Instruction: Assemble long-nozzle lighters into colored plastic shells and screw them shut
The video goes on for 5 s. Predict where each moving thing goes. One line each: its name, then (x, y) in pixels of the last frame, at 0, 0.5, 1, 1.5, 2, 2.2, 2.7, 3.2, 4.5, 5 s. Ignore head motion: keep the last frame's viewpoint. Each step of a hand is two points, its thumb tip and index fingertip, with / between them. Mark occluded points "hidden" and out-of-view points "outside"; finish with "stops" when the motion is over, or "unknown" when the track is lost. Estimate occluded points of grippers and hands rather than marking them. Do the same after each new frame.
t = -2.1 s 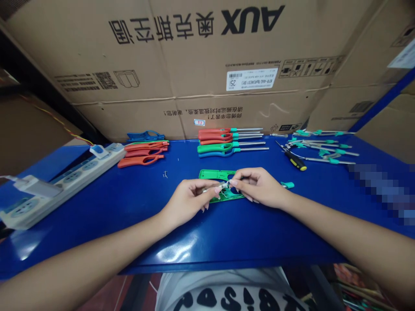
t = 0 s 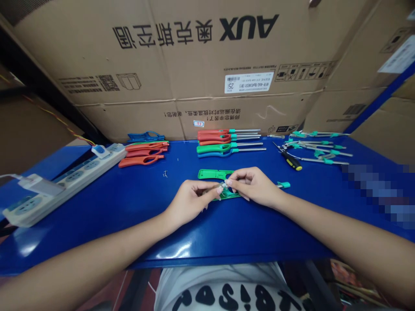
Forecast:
clear lighter fuel tank: (215, 188) (214, 189) (213, 187) (212, 188) (208, 191) (206, 196) (205, 195) (206, 196) (205, 196) (210, 193)
left hand: (224, 190)/(226, 192) (223, 191)/(223, 188) (223, 191)/(221, 187) (222, 191)/(221, 185) (214, 191)/(219, 187) (212, 198)/(216, 195) (209, 197)/(213, 197) (211, 198)/(214, 197) (207, 199)/(210, 196) (213, 201)/(221, 198)
right hand: (222, 183)/(231, 189) (223, 185)/(231, 187) (221, 184)/(230, 189) (223, 185)/(230, 186) (224, 179)/(227, 184) (226, 177)/(227, 183) (226, 178)/(226, 183) (225, 188)/(218, 188) (233, 192)/(225, 190) (236, 199)/(233, 197)

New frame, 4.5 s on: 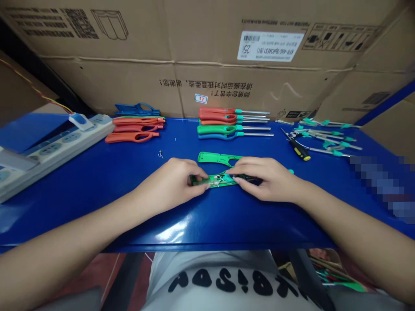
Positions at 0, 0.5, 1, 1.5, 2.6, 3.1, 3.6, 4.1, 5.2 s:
green long-nozzle lighter body: (226, 180) (229, 179) (225, 178) (226, 178) (231, 178) (233, 178) (235, 178) (236, 178) (234, 181)
green shell cover half: (219, 159) (219, 159) (219, 159) (219, 159) (219, 159) (219, 159) (219, 159) (219, 159) (228, 159)
clear lighter fuel tank: (205, 181) (211, 179) (206, 182) (207, 181) (215, 180) hidden hidden hidden (211, 181)
left hand: (208, 185)/(211, 182) (214, 188)/(223, 184) (211, 184)/(216, 181) (215, 185)/(214, 180) (217, 191)/(229, 183) (215, 190)/(226, 184) (216, 188)/(228, 184) (215, 187)/(230, 186) (213, 173)/(223, 164)
right hand: (238, 180)/(228, 176) (239, 186)/(236, 184) (233, 195)/(219, 188) (231, 198)/(220, 186) (242, 180)/(239, 183) (250, 179)/(245, 177) (249, 179)/(252, 179) (243, 183)/(242, 182) (243, 166)/(243, 166)

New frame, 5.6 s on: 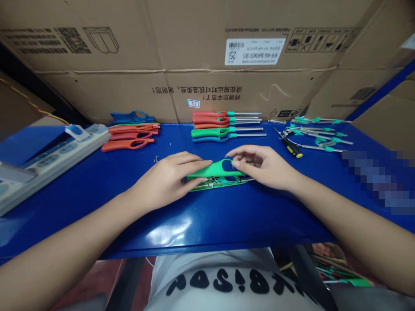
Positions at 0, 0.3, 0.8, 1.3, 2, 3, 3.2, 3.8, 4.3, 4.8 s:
green long-nozzle lighter body: (220, 183) (218, 184) (217, 185) (216, 184) (216, 185) (216, 182) (216, 176) (219, 173) (218, 176) (217, 172)
green shell cover half: (215, 170) (216, 178) (215, 180) (215, 180) (215, 181) (217, 179) (217, 173) (219, 170) (218, 174) (216, 170)
teal nozzle collar: hidden (285, 172) (284, 173) (284, 172) (284, 173) (279, 167) (281, 160) hidden hidden hidden
left hand: (206, 179)/(214, 164) (206, 188)/(213, 177) (202, 189)/(207, 180) (202, 189)/(206, 180) (204, 190)/(206, 182) (204, 189)/(204, 183) (209, 184)/(208, 179) (210, 180)/(210, 176) (212, 183)/(210, 176) (207, 180)/(213, 163)
right hand: (230, 167)/(226, 160) (227, 186)/(220, 172) (225, 189)/(219, 174) (226, 187)/(220, 175) (226, 188)/(217, 175) (228, 185)/(221, 172) (231, 178)/(228, 173) (228, 177)/(227, 171) (228, 176)/(228, 169) (235, 168)/(237, 168)

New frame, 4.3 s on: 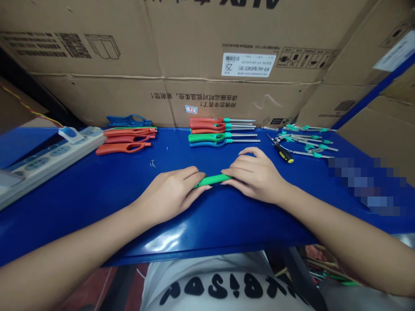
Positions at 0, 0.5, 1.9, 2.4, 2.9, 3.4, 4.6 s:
green long-nozzle lighter body: (215, 180) (213, 177) (212, 177) (212, 170) (208, 178) (200, 168) (210, 183)
green shell cover half: (214, 178) (212, 174) (211, 175) (211, 168) (208, 177) (199, 167) (210, 182)
teal nozzle collar: hidden hidden hidden hidden hidden (246, 153) (221, 179)
left hand: (208, 187)/(206, 180) (203, 184)/(209, 168) (207, 185)/(209, 175) (202, 178)/(204, 171) (201, 186)/(203, 177) (192, 176)/(194, 166) (203, 189)/(207, 179)
right hand: (224, 180)/(224, 174) (230, 172)/(232, 173) (230, 173)/(232, 174) (234, 169)/(234, 169) (223, 175)/(224, 163) (246, 153)/(245, 152) (221, 179)/(221, 177)

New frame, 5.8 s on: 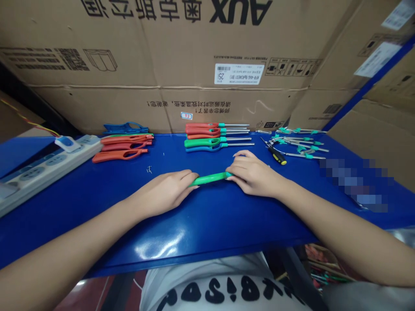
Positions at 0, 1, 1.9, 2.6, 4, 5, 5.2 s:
green long-nozzle lighter body: (211, 179) (213, 179) (213, 187) (223, 189) stops
green shell cover half: (210, 177) (212, 178) (213, 185) (222, 189) stops
teal nozzle collar: (228, 175) (237, 173) hidden (239, 180) hidden hidden hidden
black and yellow screwdriver: (277, 155) (275, 149) (166, 148) (201, 128) (228, 152) stops
left hand: (197, 187)/(198, 182) (197, 184)/(200, 175) (200, 197)/(210, 184) (211, 203)/(218, 187) (204, 187)/(207, 184) (205, 188)/(207, 187) (205, 188)/(207, 188)
right hand: (228, 177)/(226, 177) (275, 157)/(277, 149) (177, 156)/(174, 149) (238, 116)/(226, 120) (255, 122)/(237, 140) (257, 121)/(239, 140) (259, 122)/(239, 140)

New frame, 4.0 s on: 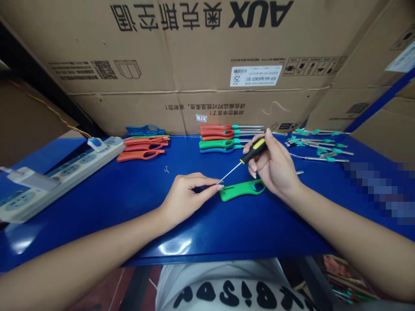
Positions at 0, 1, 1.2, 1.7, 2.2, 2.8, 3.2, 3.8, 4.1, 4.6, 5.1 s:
black and yellow screwdriver: (252, 153) (252, 154) (253, 154) (252, 152) (227, 150) (228, 150) (234, 150) (225, 164) (229, 162) (235, 167) (232, 166)
small metal screw: (219, 183) (218, 183) (219, 182) (222, 189) (223, 192) stops
left hand: (221, 187)/(224, 185) (222, 188)/(224, 187) (222, 188)/(224, 188) (226, 194)/(226, 195) (230, 198)/(230, 199) (231, 203)/(230, 200) (227, 203)/(230, 183) (227, 203)/(232, 189) (227, 203)/(232, 188) (230, 202)/(235, 189) (229, 202)/(235, 190)
right hand: (277, 124)/(256, 141) (280, 123)/(258, 142) (283, 123)/(259, 142) (269, 129)/(255, 141) (231, 157)/(221, 122) (225, 167)/(232, 114) (228, 162)/(235, 121) (225, 177)/(220, 141) (223, 174)/(222, 144) (228, 167)/(221, 148) (235, 157)/(218, 144)

